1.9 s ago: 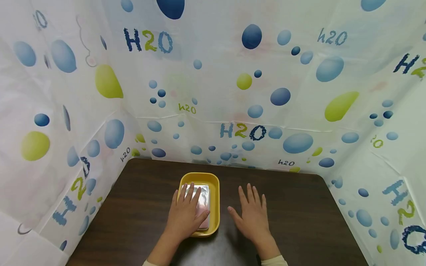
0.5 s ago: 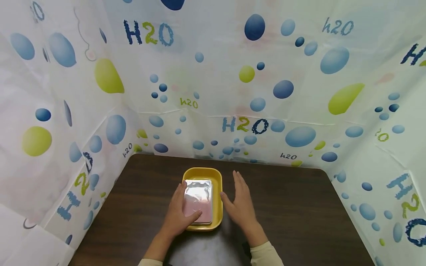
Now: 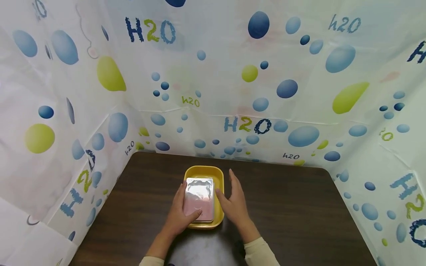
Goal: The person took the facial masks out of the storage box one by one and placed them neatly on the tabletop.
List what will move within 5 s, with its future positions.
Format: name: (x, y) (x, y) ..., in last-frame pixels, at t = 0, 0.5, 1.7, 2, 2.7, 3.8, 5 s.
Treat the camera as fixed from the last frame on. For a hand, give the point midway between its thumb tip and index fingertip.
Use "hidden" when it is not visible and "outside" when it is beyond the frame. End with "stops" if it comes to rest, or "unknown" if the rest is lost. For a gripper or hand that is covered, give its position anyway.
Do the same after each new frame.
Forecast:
pink and silver facial mask packet: (199, 199) (199, 199) (199, 198) (199, 198) (199, 197) (198, 197) (206, 190)
left hand: (188, 196) (191, 200) (191, 205) (191, 205) (191, 205) (191, 207) (193, 210)
right hand: (218, 179) (210, 181) (204, 186) (206, 186) (201, 190) (197, 191) (207, 185)

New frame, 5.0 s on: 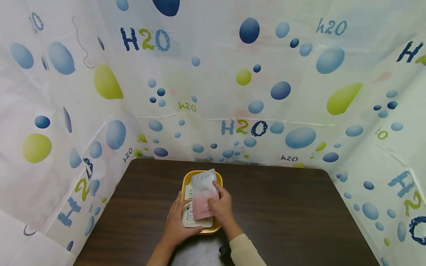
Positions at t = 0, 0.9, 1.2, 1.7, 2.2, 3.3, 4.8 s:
pink and silver facial mask packet: (204, 194) (211, 183) (214, 182) (222, 179) (228, 177) (235, 179) (241, 185)
right hand: (206, 190) (214, 180) (217, 178) (226, 176) (232, 174) (239, 177) (245, 183)

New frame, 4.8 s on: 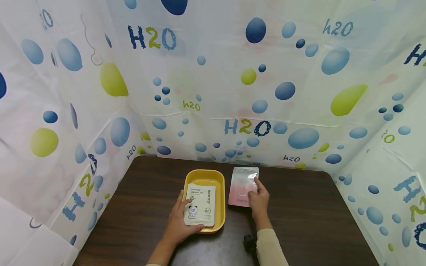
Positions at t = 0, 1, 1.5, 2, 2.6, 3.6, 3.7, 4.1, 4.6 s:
right hand: (247, 185) (246, 191) (245, 192) (244, 192) (244, 192) (250, 185) (251, 183) (251, 170) (241, 163)

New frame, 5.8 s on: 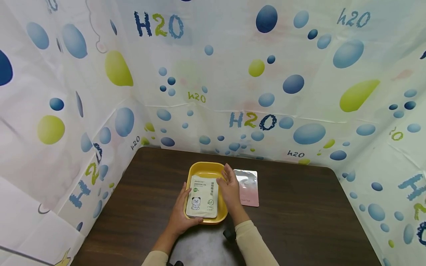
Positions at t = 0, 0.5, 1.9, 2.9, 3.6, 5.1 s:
white facial mask packet with cartoon bear: (202, 197) (202, 197) (202, 195) (201, 196) (202, 194) (208, 185)
right hand: (217, 170) (213, 177) (210, 180) (201, 183) (201, 189) (209, 180)

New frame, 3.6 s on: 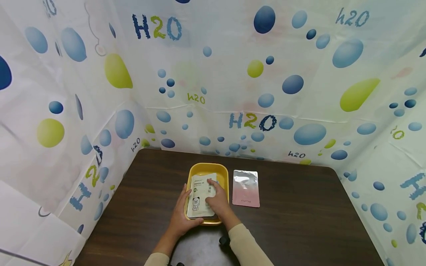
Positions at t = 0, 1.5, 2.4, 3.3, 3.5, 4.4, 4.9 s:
white facial mask packet with cartoon bear: (202, 195) (208, 187) (213, 179) (230, 167) (237, 166) (256, 162) (265, 163)
right hand: (201, 190) (209, 181) (215, 176) (233, 164) (239, 162) (259, 159) (267, 161)

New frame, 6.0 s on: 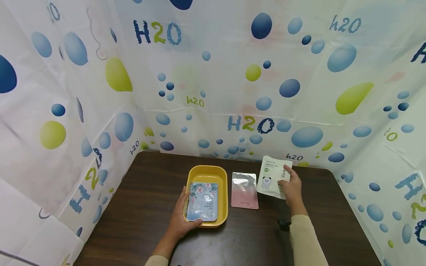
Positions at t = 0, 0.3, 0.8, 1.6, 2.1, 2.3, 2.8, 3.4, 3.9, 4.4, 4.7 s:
white facial mask packet with cartoon bear: (274, 177) (275, 184) (275, 193) stops
right hand: (277, 173) (276, 180) (276, 189) (276, 190) (278, 191) (278, 191) (279, 191) (285, 186) (283, 180) (281, 174) (279, 172)

